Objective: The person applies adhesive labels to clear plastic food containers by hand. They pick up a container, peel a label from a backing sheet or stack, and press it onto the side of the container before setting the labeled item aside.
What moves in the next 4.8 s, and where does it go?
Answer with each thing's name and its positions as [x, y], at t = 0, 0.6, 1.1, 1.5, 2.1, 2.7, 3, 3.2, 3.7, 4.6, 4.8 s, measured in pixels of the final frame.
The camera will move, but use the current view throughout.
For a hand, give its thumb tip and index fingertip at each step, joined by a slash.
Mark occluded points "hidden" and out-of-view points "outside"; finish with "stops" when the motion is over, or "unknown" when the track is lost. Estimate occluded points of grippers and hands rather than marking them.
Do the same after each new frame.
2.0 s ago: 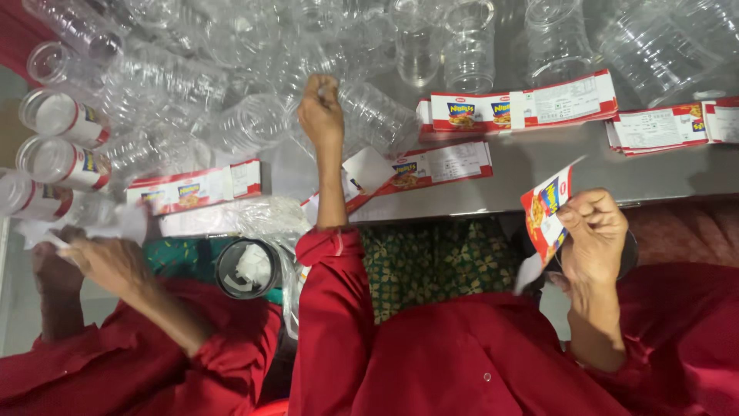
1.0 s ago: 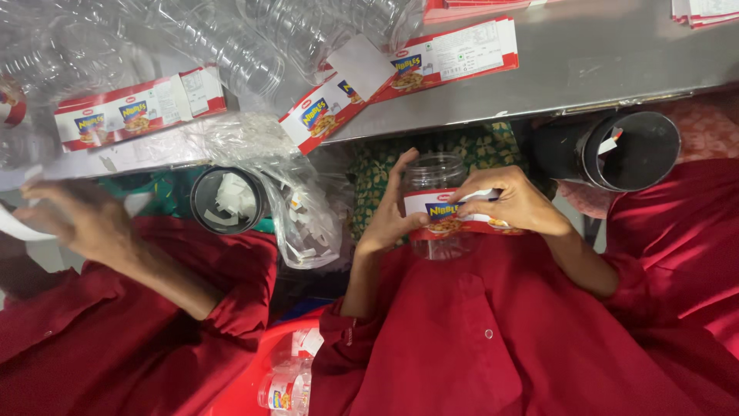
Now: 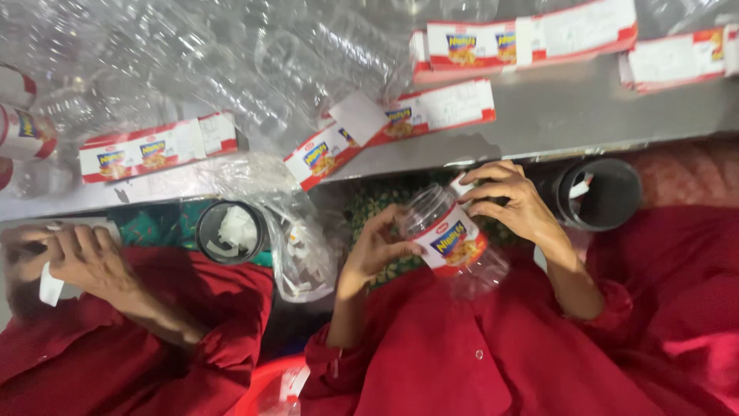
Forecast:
clear plastic jar: [455, 243] [434, 170] [419, 206] [319, 298] hidden hidden hidden hidden hidden hidden hidden
red and white Nibbles label: [451, 242] [432, 168] [421, 204] [321, 297] hidden hidden hidden hidden hidden hidden hidden
red and white Nibbles label: [335, 140] [335, 140] [335, 140] [339, 143] [416, 197] [440, 213] [449, 216] [455, 218] [455, 223] [445, 226] [460, 217]
small white backing strip: hidden hidden hidden hidden hidden hidden hidden hidden hidden [338, 250] [288, 242]
left hand: [419, 248]/[407, 232] [398, 207]/[406, 208] [398, 222]/[398, 229] [242, 262]/[238, 265] [347, 216]/[344, 211] [412, 218]/[403, 208] [433, 221]/[426, 210] [434, 227]/[429, 217] [351, 222]/[363, 227] [324, 244]/[332, 242] [290, 255]/[286, 248]
right hand: [473, 211]/[467, 199] [457, 221]/[460, 209] [422, 208]/[437, 202] [374, 153]/[370, 129] [413, 217]/[423, 210] [452, 213]/[451, 201] [451, 218]/[446, 206] [449, 219]/[440, 211] [455, 217]/[450, 212] [431, 227]/[427, 225] [448, 214]/[446, 211]

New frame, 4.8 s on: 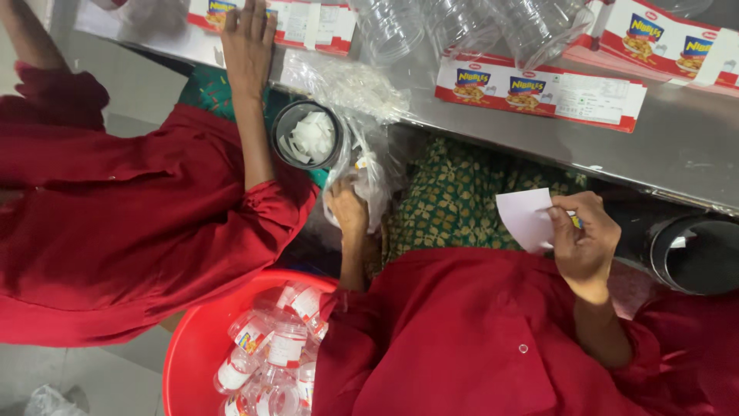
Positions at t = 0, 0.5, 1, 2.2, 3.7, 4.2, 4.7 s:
clear plastic jar: [462, 23] [462, 23] [462, 23] [462, 23] [462, 23] [512, 212] [534, 214]
red and white Nibbles label: [531, 218] [548, 202] [558, 204] [524, 207] [672, 229] [610, 240] [539, 229]
left hand: [356, 181]/[356, 173] [471, 197]/[451, 164] [544, 186]/[535, 152] [425, 174]/[429, 168] outside [485, 182]/[491, 160] [493, 221]/[505, 166]
right hand: [551, 206]/[551, 202] [612, 216]/[648, 168] [558, 214]/[580, 183] [549, 205]/[543, 200] [699, 219]/[714, 216] [594, 241]/[599, 223] [532, 237]/[534, 217]

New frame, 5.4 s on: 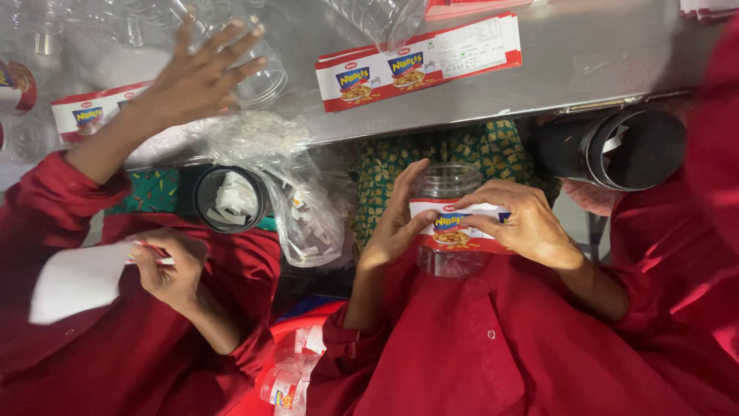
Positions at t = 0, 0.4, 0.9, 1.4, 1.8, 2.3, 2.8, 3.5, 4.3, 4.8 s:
clear plastic jar: [449, 220] [448, 220] [480, 204] [433, 146] [430, 174] [315, 280] hidden hidden hidden hidden
red and white Nibbles label: [460, 226] [466, 218] [469, 197] [435, 150] [429, 173] [313, 279] hidden hidden hidden hidden
left hand: [437, 214]/[423, 163] [427, 214]/[417, 166] [422, 217]/[419, 207] [401, 190]/[409, 189] [401, 198]/[404, 200] [297, 267]/[288, 265] [426, 145]/[419, 119] [486, 98]/[487, 36] [487, 111]/[482, 38] [479, 97]/[481, 62]
right hand: [462, 221]/[459, 202] [481, 206]/[490, 192] [499, 168]/[492, 157] [457, 199]/[461, 177] [439, 189]/[447, 181] [485, 99]/[495, 84] [508, 79]/[524, 36] [528, 70]/[544, 30] [517, 80]/[529, 31] [510, 82]/[527, 34]

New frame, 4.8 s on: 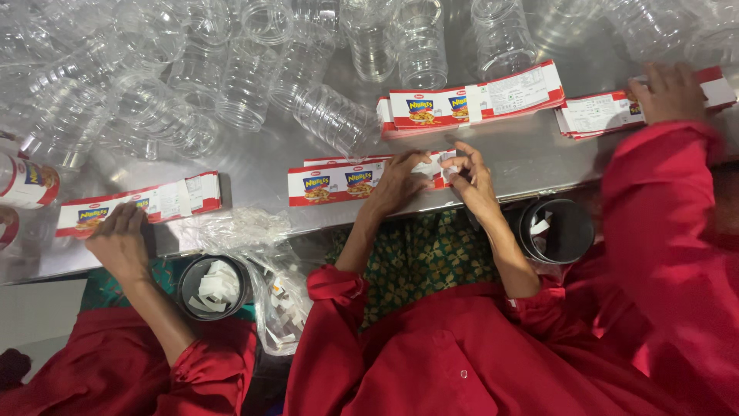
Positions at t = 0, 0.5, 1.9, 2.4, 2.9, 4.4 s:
red and white Nibbles label: [369, 179] [389, 192] [409, 282] [409, 281] [437, 276] [424, 237]
left hand: [429, 186]/[427, 161] [373, 196]/[373, 203] [389, 264]/[391, 263] [288, 298]/[281, 297] [419, 254]/[427, 270] [349, 280]/[340, 266]
right hand: [450, 174]/[456, 142] [437, 178]/[442, 159] [408, 261]/[402, 258] [418, 262]/[414, 253] [445, 265]/[421, 228] [494, 218]/[508, 198]

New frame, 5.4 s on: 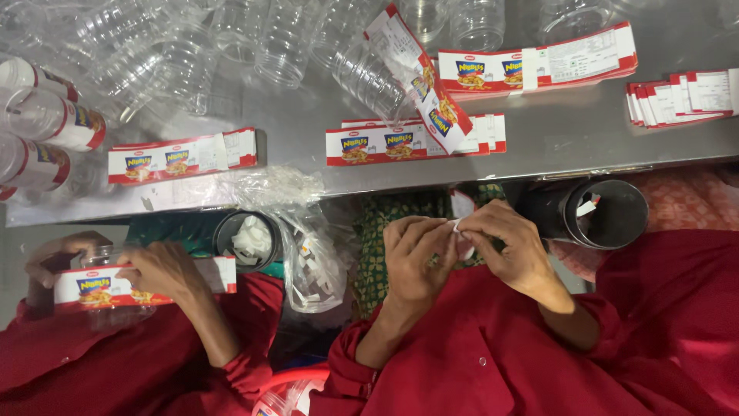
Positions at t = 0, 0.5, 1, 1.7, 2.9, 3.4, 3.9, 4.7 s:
clear plastic jar: [367, 79] [367, 79] [367, 79] [367, 79] [420, 256] [423, 258] [447, 261] [425, 196]
red and white Nibbles label: [462, 229] [446, 233] [485, 229] [517, 193] [444, 265] [440, 263] [442, 261] [429, 193]
left hand: [453, 238]/[450, 223] [440, 239]/[438, 237] [299, 259]/[294, 254] [415, 153]/[412, 140] [375, 257]/[396, 209] [415, 265]/[402, 209] [411, 269]/[404, 231] [402, 220]/[405, 222]
right hand: [467, 234]/[462, 224] [463, 240]/[454, 233] [528, 200]/[521, 204] [519, 190]/[540, 160] [457, 258]/[448, 249] [452, 257]/[442, 247] [466, 230]/[461, 215] [444, 208]/[452, 201]

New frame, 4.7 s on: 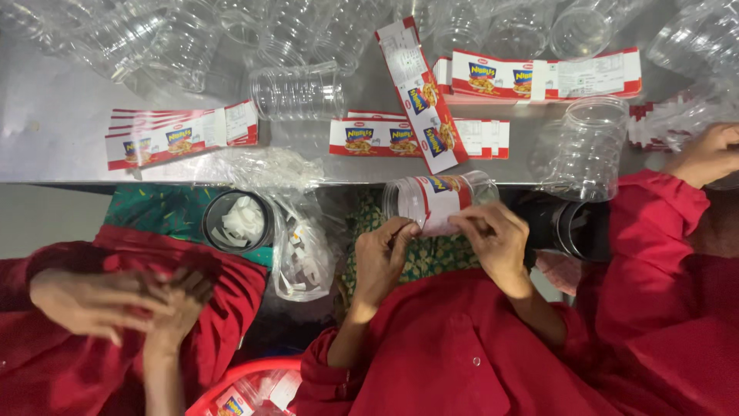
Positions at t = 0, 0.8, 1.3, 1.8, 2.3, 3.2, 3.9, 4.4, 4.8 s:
clear plastic jar: [440, 203] [348, 292] hidden hidden hidden hidden hidden hidden hidden
clear plastic jar: [587, 148] [525, 162] hidden hidden hidden hidden hidden hidden hidden
red and white Nibbles label: [442, 201] [346, 293] hidden hidden hidden hidden hidden hidden hidden
red and white Nibbles label: [420, 95] [420, 95] [420, 109] [458, 185] [447, 235] [441, 229] [412, 111] [407, 76] [407, 76]
red and white Nibbles label: hidden hidden hidden hidden hidden hidden [406, 230] [427, 221] [451, 221]
left hand: [414, 225]/[416, 227] [340, 294]/[336, 291] [301, 363]/[283, 338] [458, 235]/[447, 207] [443, 224]/[433, 224] [434, 238]/[433, 230] [375, 225]/[373, 215] [422, 211]/[417, 206] [448, 229]/[444, 213]
right hand: [454, 217]/[463, 211] [519, 187]/[567, 122] [441, 130]/[446, 116] [472, 217]/[465, 205] [469, 239]/[465, 229] [452, 221]/[445, 228] [448, 57]/[450, 42] [448, 216]/[441, 208] [459, 225]/[454, 215]

